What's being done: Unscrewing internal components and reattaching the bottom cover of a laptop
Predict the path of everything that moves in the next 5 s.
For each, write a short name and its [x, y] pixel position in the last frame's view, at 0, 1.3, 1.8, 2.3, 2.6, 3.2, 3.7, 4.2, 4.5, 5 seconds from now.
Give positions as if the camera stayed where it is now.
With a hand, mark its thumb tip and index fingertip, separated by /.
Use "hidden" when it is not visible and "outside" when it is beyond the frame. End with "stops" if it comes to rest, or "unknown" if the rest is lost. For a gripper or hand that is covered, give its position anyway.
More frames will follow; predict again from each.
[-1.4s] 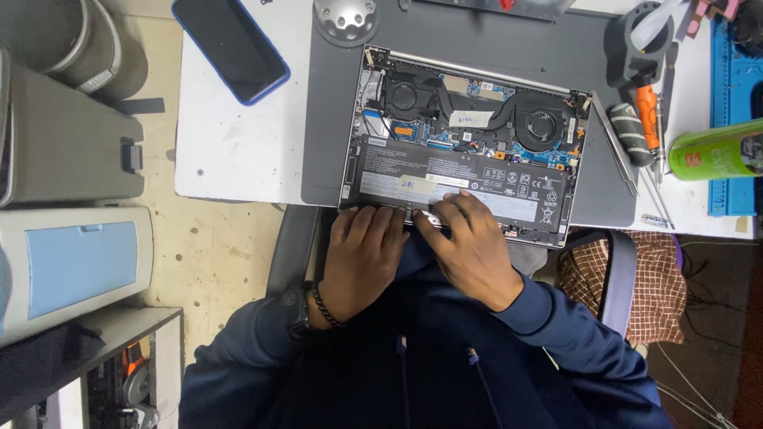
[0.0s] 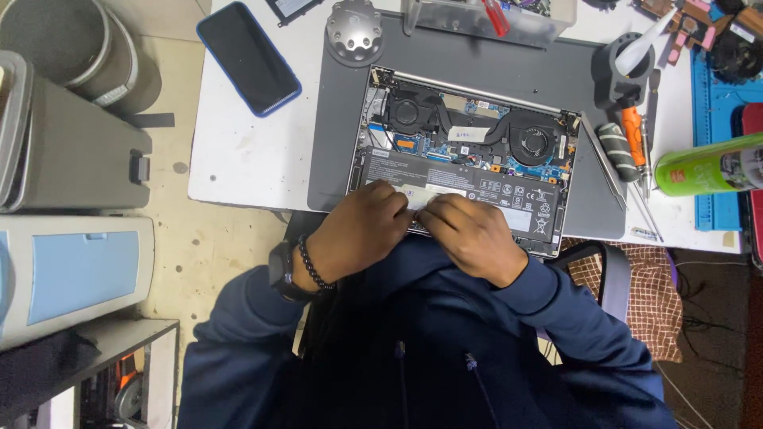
left hand: [406, 221]/[401, 217] [503, 251]/[506, 238] [510, 245]/[503, 232] [505, 253]/[504, 242] [506, 253]/[505, 242] [509, 251]/[511, 239] [504, 255]/[518, 247] [499, 306]/[512, 297] [500, 303]/[493, 287] [478, 276]/[502, 263]
right hand: [428, 231]/[424, 221] [523, 271]/[521, 257] [513, 266]/[512, 244] [515, 260]/[513, 243] [517, 261]/[514, 245] [514, 256]/[517, 243] [511, 255]/[518, 243] [571, 242]/[601, 228] [598, 241]/[639, 227] [596, 236]/[632, 223]

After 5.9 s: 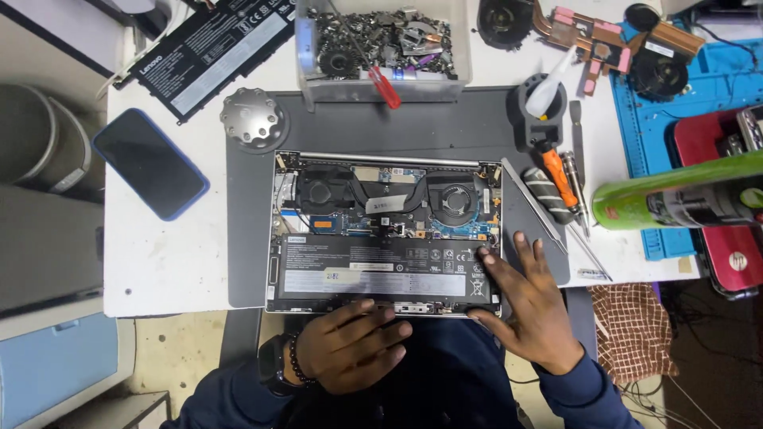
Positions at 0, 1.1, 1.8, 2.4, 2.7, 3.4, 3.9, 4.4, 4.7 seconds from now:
silver ThinkBook laptop: [385, 234] [391, 236] [392, 239] [395, 239] [401, 240] [400, 238] [393, 236] [394, 242] [399, 242]
left hand: [391, 363]/[403, 351] [302, 276]/[293, 251] [312, 316]/[318, 254] [308, 304]/[276, 253] [309, 315]/[286, 268] [309, 317]/[285, 281] [307, 313]/[263, 276] [319, 334]/[269, 293] [326, 345]/[289, 296]
right hand: [469, 317]/[485, 257] [463, 338]/[467, 273] [471, 314]/[467, 278] [481, 312]/[479, 270] [490, 301]/[484, 267] [488, 301]/[482, 268] [469, 319]/[469, 286] [477, 321]/[479, 289] [482, 318]/[486, 284]

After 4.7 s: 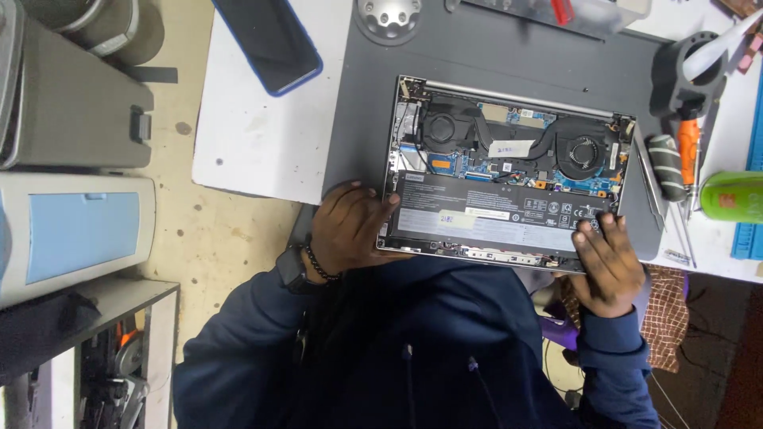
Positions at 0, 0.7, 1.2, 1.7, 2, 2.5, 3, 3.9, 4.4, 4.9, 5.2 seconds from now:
silver ThinkBook laptop: [508, 173] [513, 166] [513, 163] [512, 162] [511, 162] [501, 159] [502, 161] [509, 169] [508, 160] [507, 163] [505, 169]
left hand: [415, 257]/[397, 198] [425, 257]/[419, 214] [417, 254]/[434, 242] [409, 265]/[432, 249] [391, 242]/[403, 233] [381, 215]/[389, 204] [382, 222]/[394, 208] [420, 260]/[442, 246] [489, 253]/[514, 206] [466, 247]/[510, 198] [451, 237]/[509, 202]
right hand: [563, 269]/[579, 237] [581, 251]/[593, 217] [583, 249]/[595, 212] [580, 253]/[597, 214] [572, 260]/[602, 217] [563, 263]/[603, 219] [562, 263]/[601, 220] [579, 251]/[603, 214] [569, 253]/[610, 214] [580, 253]/[617, 220] [581, 254]/[620, 223]

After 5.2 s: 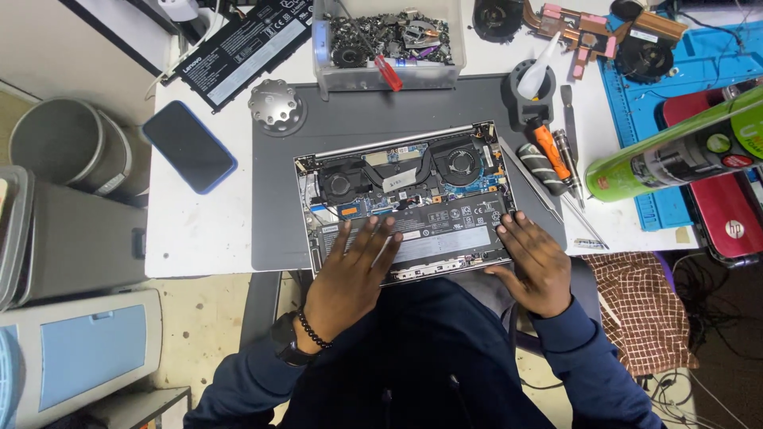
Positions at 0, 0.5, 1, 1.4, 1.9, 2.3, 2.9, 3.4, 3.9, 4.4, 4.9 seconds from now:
silver ThinkBook laptop: [404, 206] [404, 206] [404, 206] [404, 206] [404, 206] [404, 206] [404, 206] [408, 211] [421, 199] [418, 200] [414, 208]
left hand: [374, 279]/[400, 237] [377, 277]/[406, 240] [338, 297]/[350, 286] [333, 302]/[342, 294] [330, 299]/[336, 298] [334, 293]/[333, 294] [325, 292]/[327, 280] [332, 290]/[334, 289] [333, 296]/[325, 277] stops
right hand: [482, 267]/[498, 231] [482, 267]/[499, 231] [494, 265]/[501, 248] [492, 268]/[503, 260] [493, 268]/[497, 264] [495, 269]/[526, 253] [505, 260]/[519, 252] [502, 262]/[518, 251] [524, 253]/[561, 242] [526, 263]/[523, 280] [518, 263]/[534, 286]

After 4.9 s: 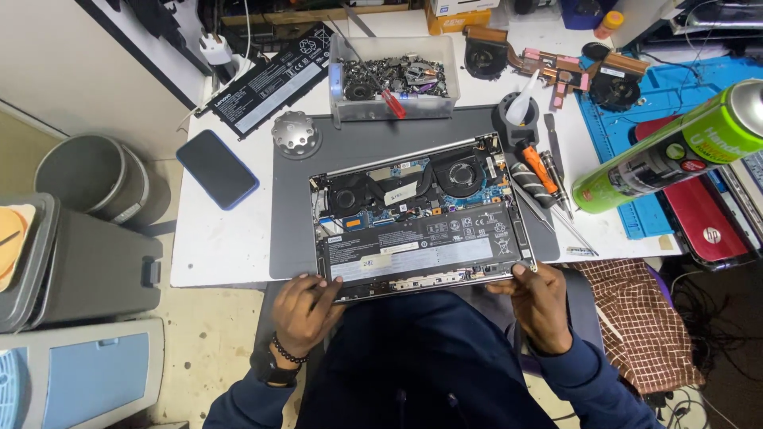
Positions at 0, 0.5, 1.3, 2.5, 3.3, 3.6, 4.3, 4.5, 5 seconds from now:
silver ThinkBook laptop: [420, 219] [425, 191] [402, 181] [374, 238] [385, 221] [386, 215] [415, 210] [416, 209] [412, 202]
left hand: [345, 299]/[338, 281] [358, 296]/[340, 261] [461, 276]/[447, 247] [386, 278]/[384, 262] [455, 287]/[456, 276] [470, 298]/[480, 300] [491, 291]/[495, 273] [497, 290]/[497, 267] [504, 293]/[504, 255]
right hand: [517, 267]/[534, 288] [524, 231]/[528, 253] [354, 271]/[358, 232] [285, 307]/[270, 289] [303, 279]/[284, 267] [304, 280]/[288, 265] [333, 274]/[315, 256] [337, 273]/[315, 256] [334, 263]/[314, 248]

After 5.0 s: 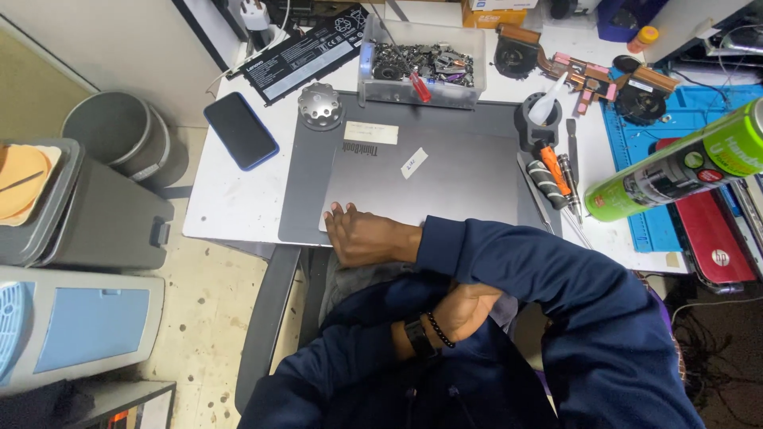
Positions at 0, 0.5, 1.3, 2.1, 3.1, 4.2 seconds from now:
left hand: [503, 288]/[508, 251] [490, 303]/[490, 297] [487, 283]/[482, 291] [479, 291]/[464, 295] [395, 208]/[395, 186] [354, 211]/[335, 195]
right hand: [342, 235]/[324, 217] [345, 235]/[329, 218] [345, 232]/[333, 215] [365, 241]/[348, 227] [506, 246]/[518, 225] [509, 251]/[513, 233]

